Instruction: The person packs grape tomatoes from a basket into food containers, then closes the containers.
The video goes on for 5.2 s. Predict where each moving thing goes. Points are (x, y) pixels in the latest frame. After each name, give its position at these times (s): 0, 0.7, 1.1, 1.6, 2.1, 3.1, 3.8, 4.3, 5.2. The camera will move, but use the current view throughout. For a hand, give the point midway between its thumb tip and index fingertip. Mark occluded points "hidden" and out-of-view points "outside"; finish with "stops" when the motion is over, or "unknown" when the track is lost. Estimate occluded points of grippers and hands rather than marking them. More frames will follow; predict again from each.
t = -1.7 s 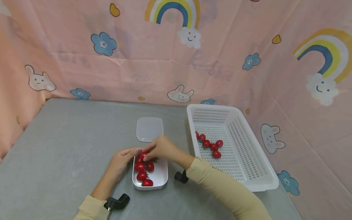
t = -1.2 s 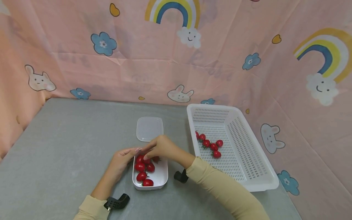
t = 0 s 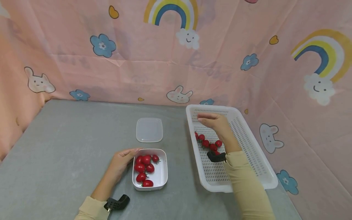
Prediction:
red grape tomato: (201, 137) (201, 137) (201, 137) (200, 140) (200, 140) (193, 115) (167, 126) (154, 138) (140, 168)
right hand: (203, 117) (203, 127) (201, 130) (200, 133) (199, 133) (199, 113) (173, 124) (160, 136) (145, 167)

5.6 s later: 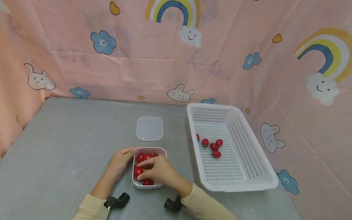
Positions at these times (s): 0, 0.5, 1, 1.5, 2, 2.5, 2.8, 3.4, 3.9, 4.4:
right hand: (143, 171) (143, 173) (148, 163) (165, 146) (190, 131) (209, 123) (217, 126) (224, 133) (224, 136) (222, 139)

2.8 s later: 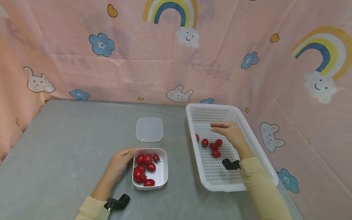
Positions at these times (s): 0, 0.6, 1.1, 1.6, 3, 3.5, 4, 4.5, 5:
red grape tomato: (219, 142) (219, 142) (219, 142) (218, 142) (200, 129) (200, 130) (202, 115) (171, 127) (146, 151)
right hand: (216, 126) (224, 133) (223, 136) (221, 138) (212, 129) (204, 128) (206, 114) (177, 124) (150, 149)

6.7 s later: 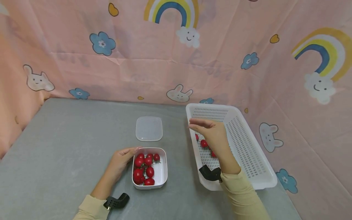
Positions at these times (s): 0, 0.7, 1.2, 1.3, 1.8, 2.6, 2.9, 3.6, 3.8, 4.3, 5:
red grape tomato: (197, 137) (197, 137) (197, 137) (197, 137) (197, 135) (197, 120) (185, 125) (162, 141) (159, 146) (152, 152) (147, 155)
right hand: (195, 122) (206, 125) (203, 131) (202, 132) (200, 134) (202, 118) (191, 123) (167, 140) (164, 144) (156, 151) (151, 154)

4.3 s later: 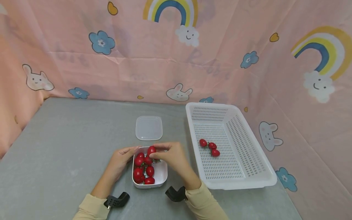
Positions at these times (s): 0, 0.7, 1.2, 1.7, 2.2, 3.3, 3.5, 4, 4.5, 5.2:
red grape tomato: (203, 143) (203, 143) (203, 143) (203, 143) (203, 143) (203, 143) (203, 142) (204, 129) (198, 122) (179, 129)
right hand: (156, 150) (150, 154) (159, 148) (177, 136) (202, 126) (207, 138) (206, 140) (208, 129) (203, 121) (185, 128)

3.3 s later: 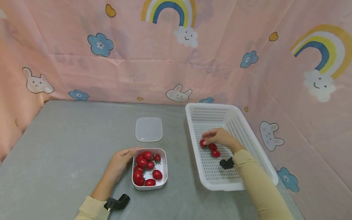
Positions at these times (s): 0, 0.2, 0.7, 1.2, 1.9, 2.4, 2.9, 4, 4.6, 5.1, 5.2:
red grape tomato: (203, 144) (203, 142) (204, 130) (198, 123) (178, 130) (164, 137) (152, 146) (147, 172) stops
right hand: (207, 138) (206, 141) (208, 130) (203, 121) (184, 129) (170, 135) (158, 144) (150, 171) (153, 155) (172, 136) (177, 132)

